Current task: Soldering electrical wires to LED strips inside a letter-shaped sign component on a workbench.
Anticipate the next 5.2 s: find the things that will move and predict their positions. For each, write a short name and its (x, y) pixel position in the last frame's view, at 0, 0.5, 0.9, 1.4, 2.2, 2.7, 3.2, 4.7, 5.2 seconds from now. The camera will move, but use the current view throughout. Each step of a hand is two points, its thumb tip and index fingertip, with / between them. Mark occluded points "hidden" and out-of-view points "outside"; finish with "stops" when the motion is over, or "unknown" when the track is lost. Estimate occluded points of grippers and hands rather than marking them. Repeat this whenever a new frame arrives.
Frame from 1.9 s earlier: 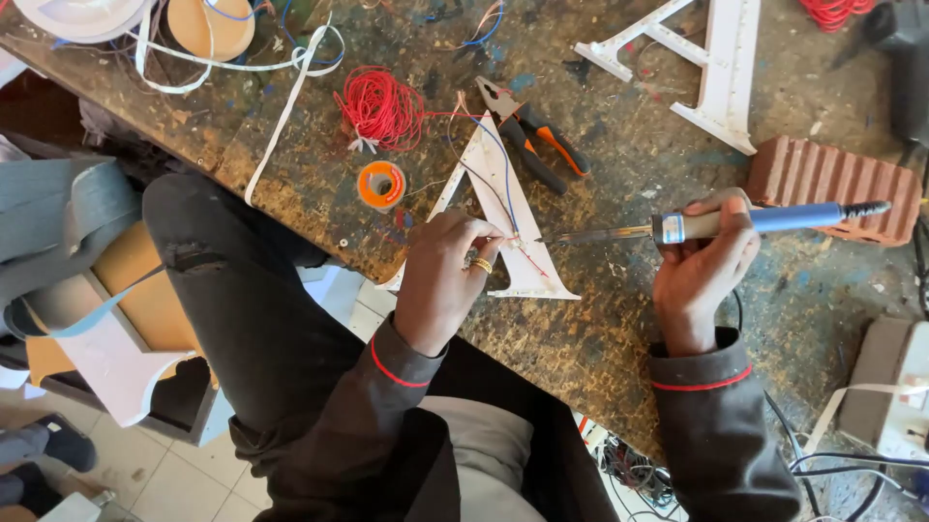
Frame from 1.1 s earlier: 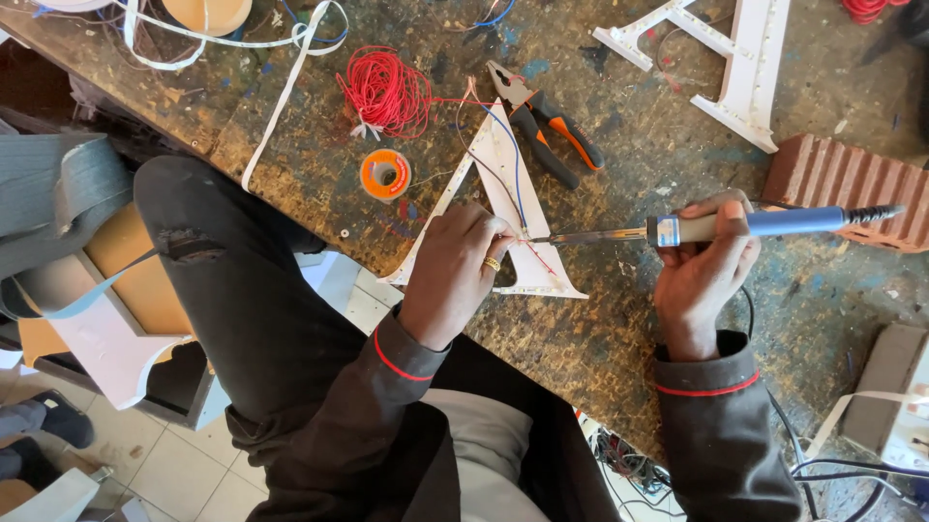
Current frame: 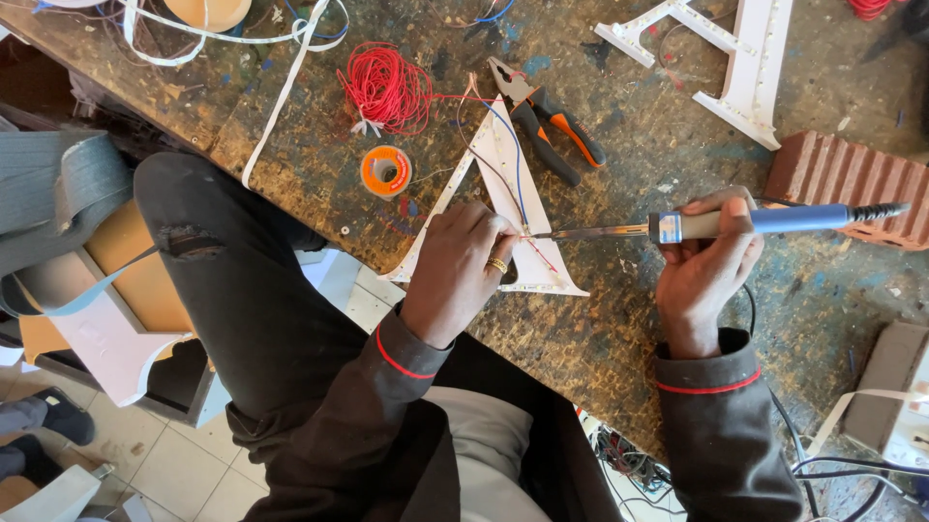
blue-handled soldering iron: (708, 225) (708, 225) (707, 224) (708, 224) (728, 220) (733, 219) stops
left hand: (516, 241)/(508, 238) (516, 242)/(508, 240) (501, 244)/(504, 250) (488, 257)/(502, 256) (503, 244)/(505, 248) (498, 250)/(505, 250) (505, 245)/(508, 246) stops
right hand: (738, 200)/(694, 216) (735, 200)/(691, 216) (733, 202)/(694, 223) (734, 206)/(693, 224) (773, 203)/(721, 215) (770, 201)/(722, 218) (772, 201)/(722, 218) (774, 201)/(727, 218) (778, 199)/(730, 215)

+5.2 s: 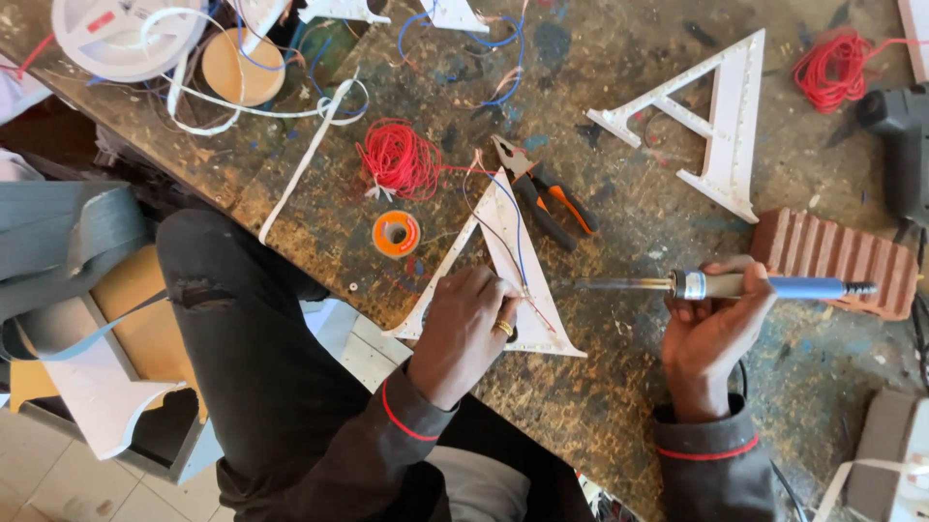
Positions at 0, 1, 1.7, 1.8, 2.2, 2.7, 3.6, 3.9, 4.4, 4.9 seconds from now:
blue-handled soldering iron: (720, 286) (722, 283) (746, 283) (745, 281) (745, 283) (748, 281) (745, 281) (749, 286) (725, 290) (712, 288)
left hand: (504, 302)/(508, 303) (514, 304)/(538, 290) (524, 307)/(565, 293) (530, 306)/(566, 297) (561, 315)/(573, 300) (513, 319)/(577, 298) (549, 327)/(547, 321) stops
right hand: (757, 268)/(715, 281) (755, 266)/(714, 281) (782, 268)/(739, 280) (779, 267)/(738, 281) (778, 268)/(738, 280) (782, 267)/(739, 277) (778, 265)/(733, 266) (781, 261)/(741, 272) (744, 260)/(710, 282) (723, 260)/(690, 285)

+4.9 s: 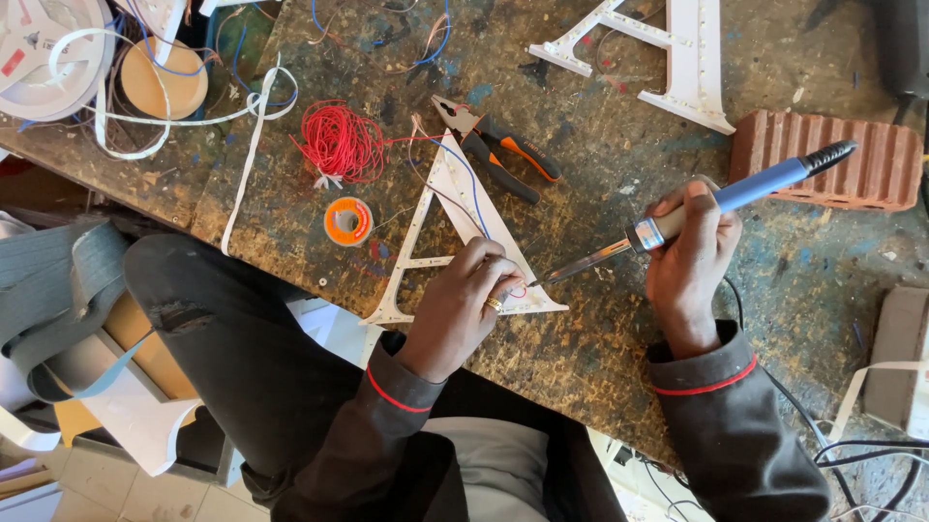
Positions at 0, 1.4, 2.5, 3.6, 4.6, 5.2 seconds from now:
blue-handled soldering iron: (687, 218) (700, 214) (755, 198) (749, 203) (744, 202) (741, 202)
left hand: (519, 284)/(514, 281) (519, 285)/(513, 280) (504, 276)/(504, 250) (539, 337)/(511, 279) (556, 347)/(507, 272) (556, 357)/(515, 276)
right hand: (695, 185)/(664, 219) (722, 178)/(685, 208) (789, 173)/(749, 197) (781, 176)/(741, 201) (777, 176)/(737, 201) (774, 174)/(735, 201)

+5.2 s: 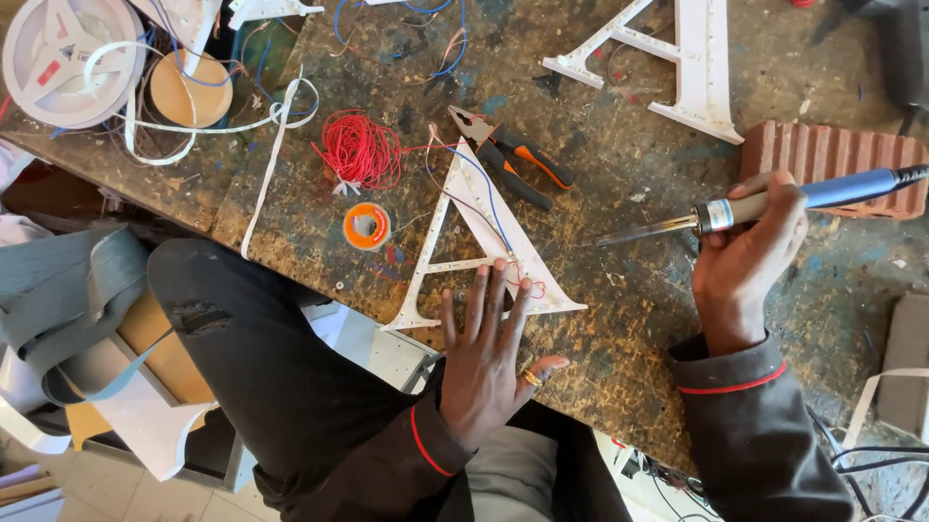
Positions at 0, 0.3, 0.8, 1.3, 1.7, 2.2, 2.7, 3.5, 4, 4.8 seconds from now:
blue-handled soldering iron: (750, 207) (749, 207) (751, 206) (773, 205) (765, 208) (776, 209) (779, 198) outside outside outside
white letter A with wires: (475, 244) (474, 242) (474, 241) (462, 258) (447, 278) (440, 314) (481, 339) (577, 308) outside outside
left hand: (568, 360)/(527, 279) (571, 356)/(533, 279) (579, 351)/(536, 271) (566, 356)/(519, 282) (429, 322)/(388, 291) (421, 347)/(391, 307) (477, 378)/(441, 331) (519, 343)/(515, 285) (631, 39)/(570, 5) (611, 97)/(569, 53)
right hand: (782, 180)/(744, 206) (781, 179)/(741, 207) (780, 180)/(748, 201) (805, 177)/(765, 203) (794, 183)/(763, 208) (810, 183)/(774, 212) (819, 175)/(771, 199) outside outside outside

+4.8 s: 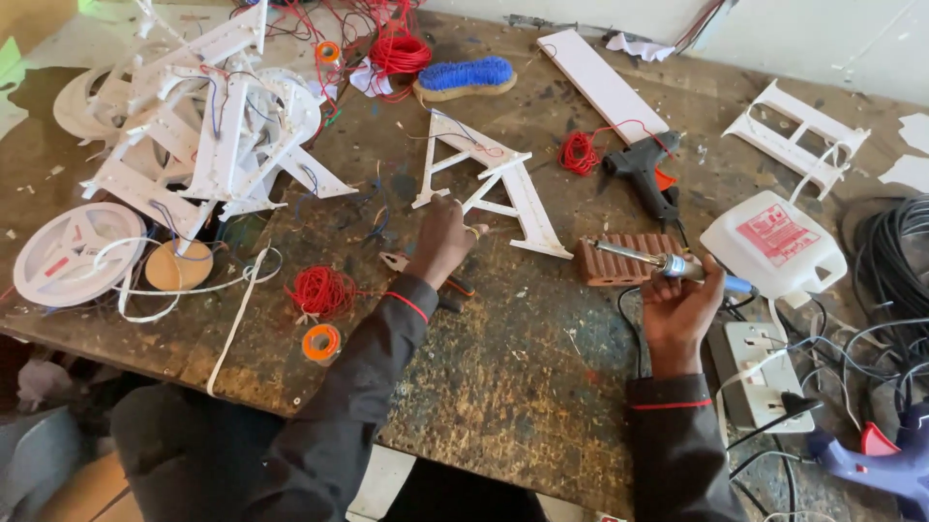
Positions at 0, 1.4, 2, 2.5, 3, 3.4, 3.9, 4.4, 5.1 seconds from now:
blue-handled soldering iron: (685, 268) (628, 283) (629, 279) (625, 280) (626, 280) (605, 264) (561, 273) stops
white letter A with LED strips: (508, 207) (474, 363) stops
short blue wire: hidden (375, 228) (389, 199) (453, 342) (488, 434) (469, 340) (519, 316) stops
left hand: (487, 232)/(456, 211) (402, 296)/(393, 292) (379, 220)/(376, 222) (420, 429)/(431, 430) (417, 437)/(434, 434) (430, 370)/(435, 369) (500, 322)/(502, 313) (504, 319)/(509, 312) (494, 330)/(496, 323)
right hand: (708, 257)/(682, 257) (641, 261)/(635, 294) (650, 260)/(634, 274) (643, 263)/(627, 273) (643, 261)/(629, 276) (620, 274)/(612, 252) (534, 318)/(563, 289) (528, 312)/(560, 282) (534, 311)/(569, 285)

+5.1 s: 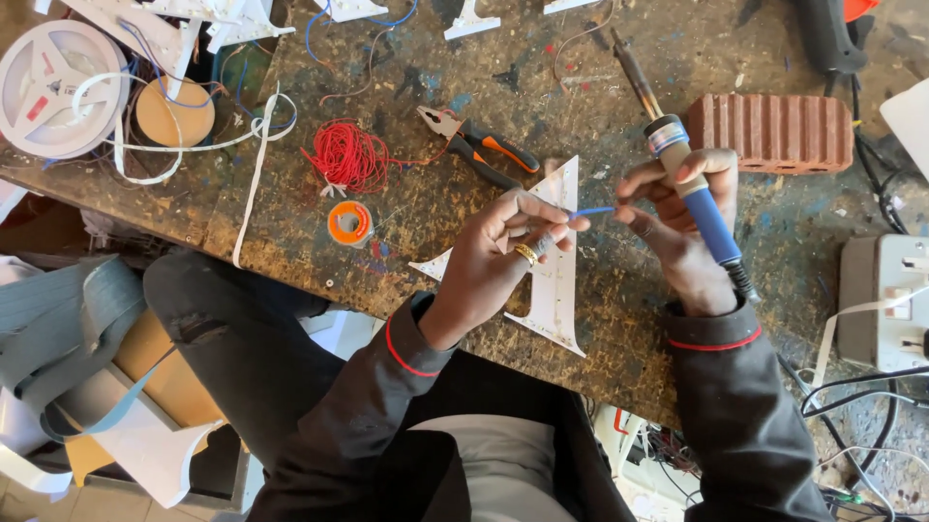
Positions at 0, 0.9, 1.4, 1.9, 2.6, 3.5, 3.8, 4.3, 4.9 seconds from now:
blue-handled soldering iron: (678, 161) (696, 152) (680, 155) (638, 175) (684, 157) (643, 175) (628, 183) (648, 185) (614, 207)
orange solder spool: (348, 222) (348, 222) (348, 222) (348, 222) (348, 222) (348, 222) (368, 213) (405, 217) (490, 226)
short blue wire: (592, 212) (519, 169) (518, 196) (569, 222) (598, 183) (560, 204) (554, 214) (611, 244) (547, 216)
left hand: (565, 233)/(568, 224) (442, 188)/(443, 180) (506, 245)/(512, 240) (539, 237)/(553, 223) (476, 208)/(470, 161) (368, 229)/(341, 194) (383, 234)/(385, 186) (413, 231)/(408, 185) (517, 232)/(490, 196)
right hand: (620, 207)/(682, 174) (630, 194)/(697, 163) (615, 205)/(679, 178) (584, 224)/(634, 193) (617, 199)/(680, 174) (581, 230)/(635, 195) (577, 235)/(621, 205) (585, 231)/(632, 223) (556, 248)/(603, 237)

